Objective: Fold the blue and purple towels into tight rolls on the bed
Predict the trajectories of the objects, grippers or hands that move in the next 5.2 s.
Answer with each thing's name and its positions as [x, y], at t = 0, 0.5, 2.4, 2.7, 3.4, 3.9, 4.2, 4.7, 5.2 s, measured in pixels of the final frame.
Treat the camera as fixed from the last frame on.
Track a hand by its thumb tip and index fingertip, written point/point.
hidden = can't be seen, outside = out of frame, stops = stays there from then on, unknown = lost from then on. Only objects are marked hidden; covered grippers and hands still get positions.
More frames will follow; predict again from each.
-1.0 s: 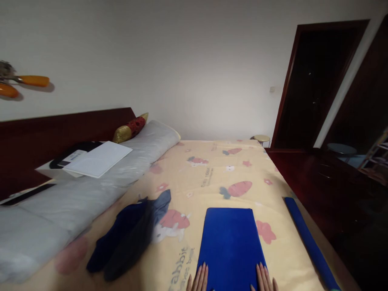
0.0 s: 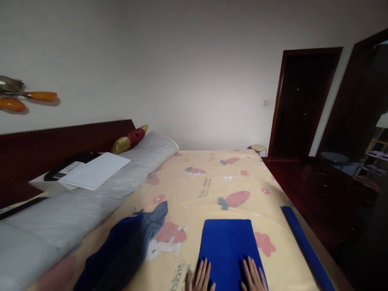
right hand: [239, 279]/[242, 261] [245, 272]/[246, 254] outside outside outside outside outside outside outside

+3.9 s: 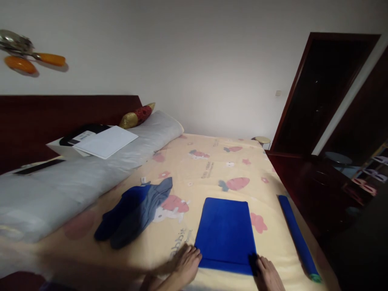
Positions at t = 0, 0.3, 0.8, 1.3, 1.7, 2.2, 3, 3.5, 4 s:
left hand: [197, 264]/[202, 261] [201, 261]/[202, 258] [202, 263]/[203, 255] [200, 263]/[206, 255] [196, 271]/[208, 262] [193, 261]/[199, 259] [214, 258]/[219, 245] [207, 253]/[213, 245] [203, 249]/[207, 243]
right hand: [259, 272]/[253, 261] [246, 275]/[242, 267] outside/[216, 266] [259, 285]/[249, 267] [254, 275]/[249, 270] [259, 267]/[252, 265] [236, 262]/[233, 253] [236, 257]/[232, 253] [250, 260]/[242, 249]

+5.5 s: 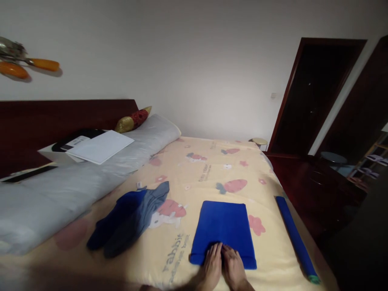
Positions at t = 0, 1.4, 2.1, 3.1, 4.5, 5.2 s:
left hand: [217, 257]/[222, 245] [199, 256]/[207, 250] [197, 248]/[205, 240] [213, 247]/[216, 238] [210, 252]/[216, 239] [202, 250]/[211, 243]
right hand: [228, 264]/[221, 249] [243, 258]/[238, 252] [242, 255]/[237, 245] [229, 249]/[226, 240] [240, 252]/[238, 241] [247, 254]/[242, 249]

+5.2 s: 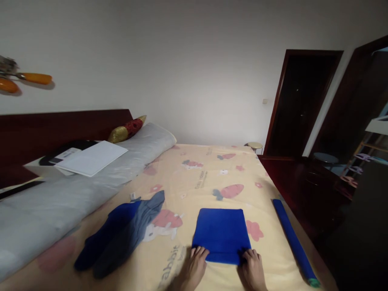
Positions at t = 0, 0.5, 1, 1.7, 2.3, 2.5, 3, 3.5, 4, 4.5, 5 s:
left hand: [201, 261]/[210, 252] [214, 249]/[221, 242] [216, 251]/[222, 241] [216, 248]/[220, 237] [204, 256]/[212, 247] [200, 254]/[211, 244] [201, 256]/[207, 244] [202, 251]/[206, 243] [210, 252]/[214, 241] [215, 249]/[218, 238] [216, 251]/[221, 240]
right hand: [247, 262]/[242, 257] [228, 253]/[222, 244] [226, 252]/[223, 241] [225, 248]/[222, 239] [239, 257]/[233, 249] [238, 253]/[234, 247] [239, 255]/[234, 250] [234, 252]/[230, 242] [231, 249]/[228, 242] [225, 248]/[221, 240] [225, 249]/[222, 240]

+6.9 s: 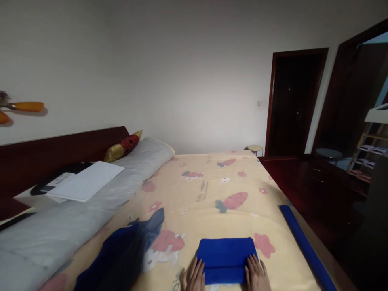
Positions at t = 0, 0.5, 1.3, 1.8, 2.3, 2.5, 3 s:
left hand: [201, 276]/[207, 262] [209, 273]/[212, 258] [210, 280]/[216, 262] [216, 279]/[224, 261] [202, 272]/[204, 258] [221, 272]/[226, 258] [214, 261]/[213, 248]
right hand: [244, 270]/[242, 260] [252, 266]/[248, 258] [245, 276]/[239, 264] [228, 277]/[224, 261] [242, 266]/[242, 256] [229, 271]/[225, 259] [245, 257]/[246, 248]

